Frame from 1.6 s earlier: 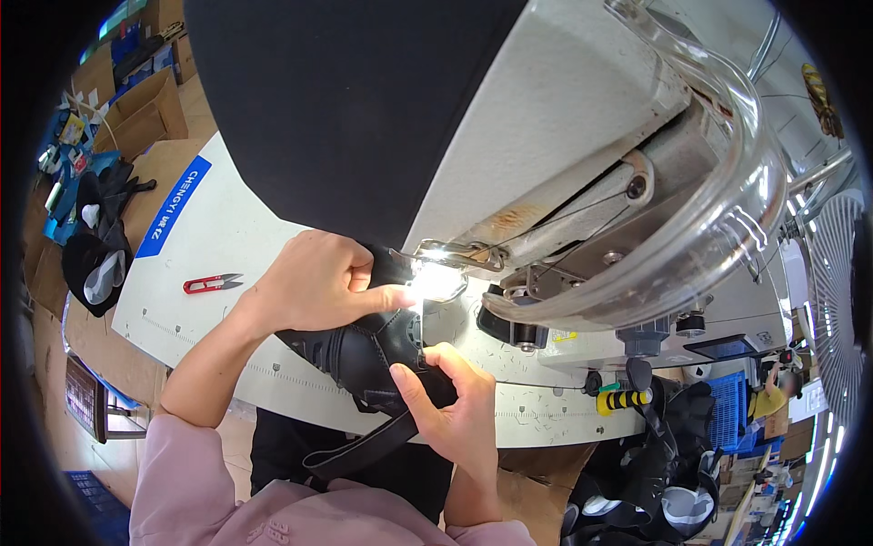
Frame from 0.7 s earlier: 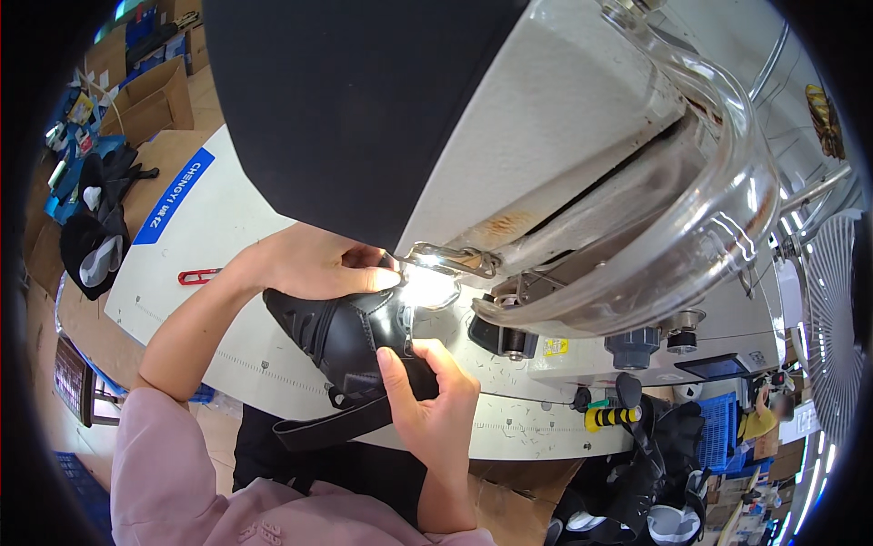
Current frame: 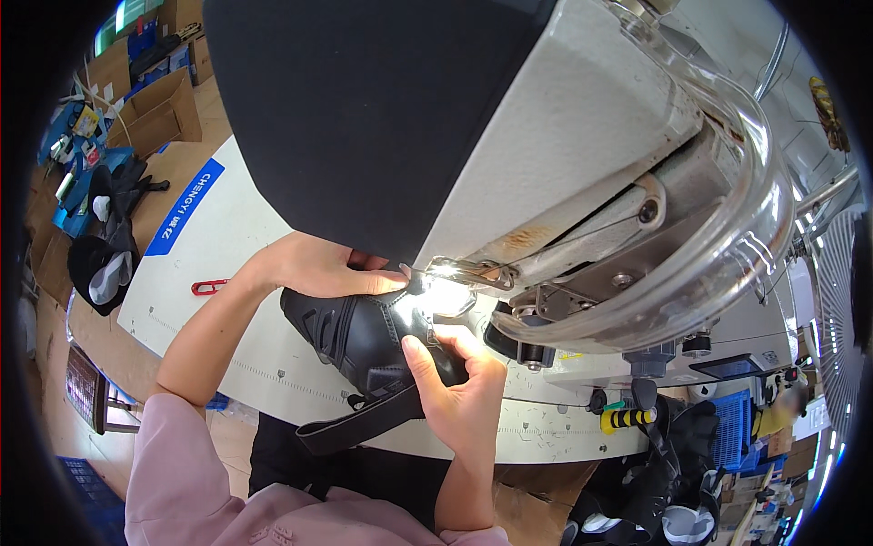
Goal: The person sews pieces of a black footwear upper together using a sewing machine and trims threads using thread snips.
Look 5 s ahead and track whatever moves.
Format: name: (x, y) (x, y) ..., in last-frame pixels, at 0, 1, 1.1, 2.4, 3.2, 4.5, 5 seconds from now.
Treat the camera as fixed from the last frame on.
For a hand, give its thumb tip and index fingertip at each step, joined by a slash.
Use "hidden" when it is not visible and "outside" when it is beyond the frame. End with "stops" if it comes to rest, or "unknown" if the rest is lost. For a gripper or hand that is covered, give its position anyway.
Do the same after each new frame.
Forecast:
black boot upper: (366, 336) (390, 354) (395, 354) (370, 297) (376, 312) (369, 295) (364, 298)
left hand: (405, 291)/(396, 278) (390, 295)/(361, 298) (389, 303)/(359, 310) (406, 408)/(404, 360) (366, 343)/(399, 325) (393, 373)/(425, 334) (402, 359)/(431, 331)
right hand: (414, 347)/(425, 343) (450, 335)/(461, 323) (457, 331)/(470, 316) (451, 336)/(441, 321) (466, 290)/(470, 283) (444, 300)/(453, 282) (454, 298)/(454, 284)

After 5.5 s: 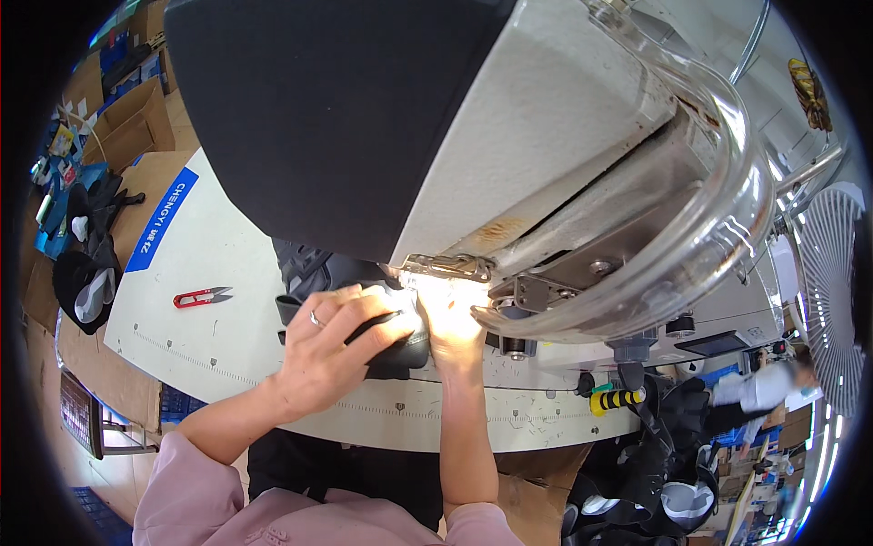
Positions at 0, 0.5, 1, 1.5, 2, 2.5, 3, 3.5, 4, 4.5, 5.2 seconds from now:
black boot upper: (348, 289) (361, 303) (353, 289) (360, 312) (360, 315) (361, 311) (360, 305) (361, 301) (359, 297) (360, 298) (358, 323)
left hand: (361, 340)/(399, 325) (342, 322)/(376, 315) (355, 305)/(362, 291) (351, 317)/(374, 306) (352, 307)/(380, 297) (354, 305)/(380, 290) (347, 299)/(381, 288) (349, 288)/(379, 282) (346, 284)/(378, 278) (350, 292)/(380, 282) (355, 326)/(373, 320)
right hand: (417, 294)/(423, 286) (412, 298)/(423, 291) (429, 290)/(443, 285) (415, 299)/(426, 277) (413, 296)/(421, 285) (426, 287)/(432, 277) (428, 294)/(435, 283) (428, 292)/(432, 278) (418, 304)/(424, 291) (433, 298)/(429, 278) (409, 339)/(427, 306)

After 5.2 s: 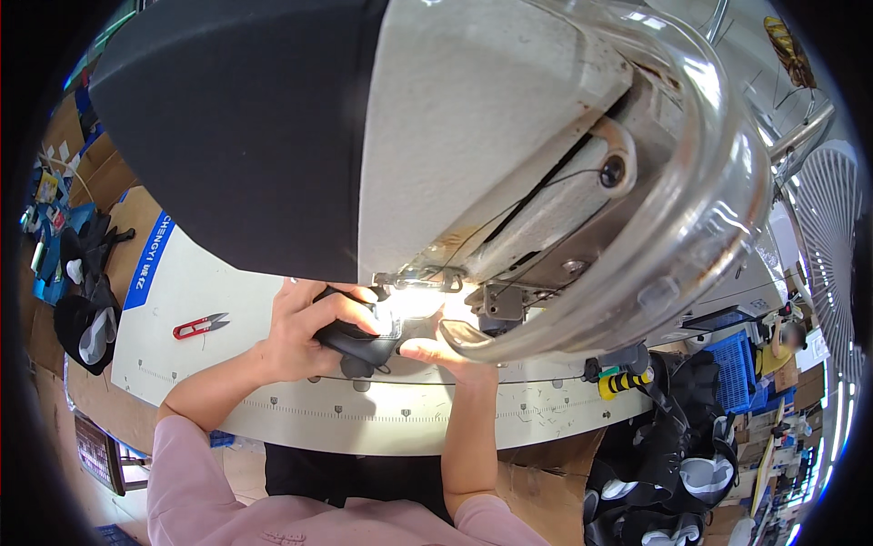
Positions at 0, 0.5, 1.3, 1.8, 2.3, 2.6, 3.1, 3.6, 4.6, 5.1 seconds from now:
black boot upper: (355, 334) (349, 330) (349, 333) (319, 327) (336, 334) (350, 326) (351, 314) (354, 313) (289, 288) (276, 301)
left hand: (350, 338)/(366, 332) (350, 331)/(365, 324) (354, 329)/(367, 322) (358, 326)/(354, 318) (339, 314)/(356, 314) (348, 315)/(359, 312) (341, 313)/(363, 305) (339, 310)/(370, 295) (292, 361)/(293, 366) (278, 384)/(274, 387)
right hand: (409, 344)/(422, 308) (383, 339)/(396, 305) (385, 335)/(399, 297) (398, 331)/(413, 306) (393, 338)/(405, 324) (387, 329)/(397, 298) (395, 318)/(400, 299) (407, 303)/(413, 294) (417, 314)/(446, 278) (360, 368)/(353, 357)

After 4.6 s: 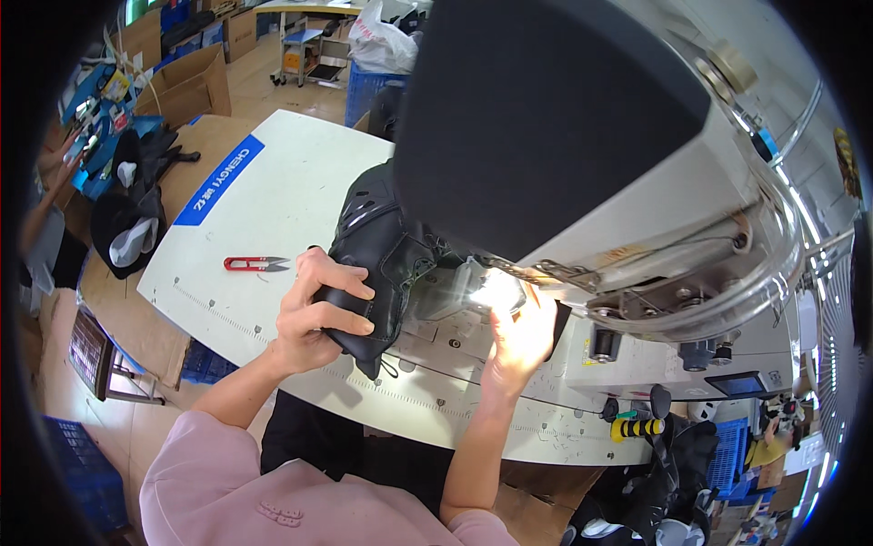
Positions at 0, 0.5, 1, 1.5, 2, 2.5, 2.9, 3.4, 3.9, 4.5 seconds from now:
black boot upper: (382, 253) (367, 260) (370, 264) (265, 283) (378, 386) (417, 366) (406, 371) (401, 368) (401, 358) (411, 351)
left hand: (359, 323)/(367, 327) (338, 341)/(342, 342) (340, 355)/(337, 357) (128, 211)/(123, 128) (404, 260)/(423, 249) (446, 248)/(450, 238) (444, 260)/(445, 247) (441, 251)/(443, 239) (440, 234)/(446, 224) (424, 224)/(427, 221)
right hand: (490, 311)/(522, 287) (413, 348)/(413, 336) (375, 350)/(373, 321) (307, 381)/(313, 368) (433, 381)/(430, 356) (465, 349)/(467, 328) (461, 349)/(470, 321) (458, 349)/(463, 321) (464, 338)/(469, 322) (482, 327)/(478, 315)

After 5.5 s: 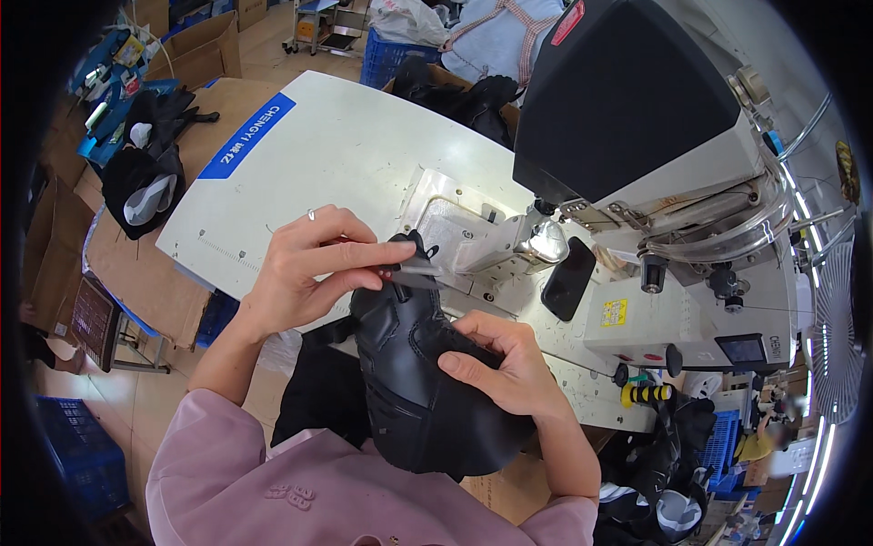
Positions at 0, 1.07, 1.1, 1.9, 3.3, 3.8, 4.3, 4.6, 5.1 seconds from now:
black boot upper: (426, 375) (489, 363) (491, 363) (480, 373) (519, 384) (706, 484) (676, 471) (681, 467) (691, 460)
red thread snips: (400, 274) (363, 362) (366, 368) (407, 271) (478, 355) (385, 217) (355, 222) (337, 218) (337, 218)
left hand: (375, 281)/(404, 246) (342, 378)/(362, 350) (343, 383)/(363, 356) (390, 275)/(414, 255) (458, 360)/(480, 340) (364, 209)/(377, 198) (315, 243)/(326, 208) (303, 242)/(308, 195) (118, 183)/(109, 178)
right hand: (444, 358)/(441, 347) (433, 410)/(435, 409) (432, 411)/(435, 410) (434, 443)/(439, 443) (540, 397)/(560, 388) (720, 536)/(730, 534) (655, 504)/(665, 494) (646, 458)/(663, 445) (467, 352)/(464, 322)

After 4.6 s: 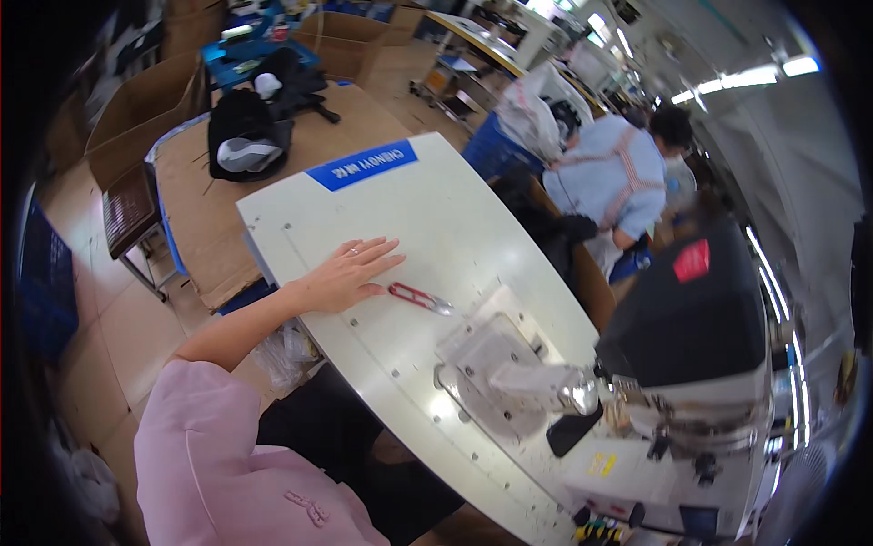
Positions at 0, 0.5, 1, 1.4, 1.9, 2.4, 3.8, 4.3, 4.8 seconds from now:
black boot upper: (250, 139) (251, 141) (362, 373) (387, 418) (475, 424) (473, 417) (476, 410) (485, 412) (502, 416)
red thread snips: (420, 298) (420, 298) (420, 298) (420, 298) (420, 298) (420, 298) (420, 298) (394, 260) (450, 288)
left hand: (376, 293)/(403, 257) (229, 115)/(224, 103) (365, 393)/(437, 320) (478, 412)/(501, 397) (563, 352)/(556, 349) (553, 350)/(558, 346) (547, 328)/(553, 325) (378, 269)/(400, 243) (483, 465)/(540, 446)
right hand: outside (484, 455)/(491, 430) (531, 411)/(521, 377) (474, 418)/(465, 406) (536, 419)/(535, 424) (540, 416)/(543, 400) (547, 411)/(540, 415) (552, 414)/(551, 408) (552, 420)/(555, 412)

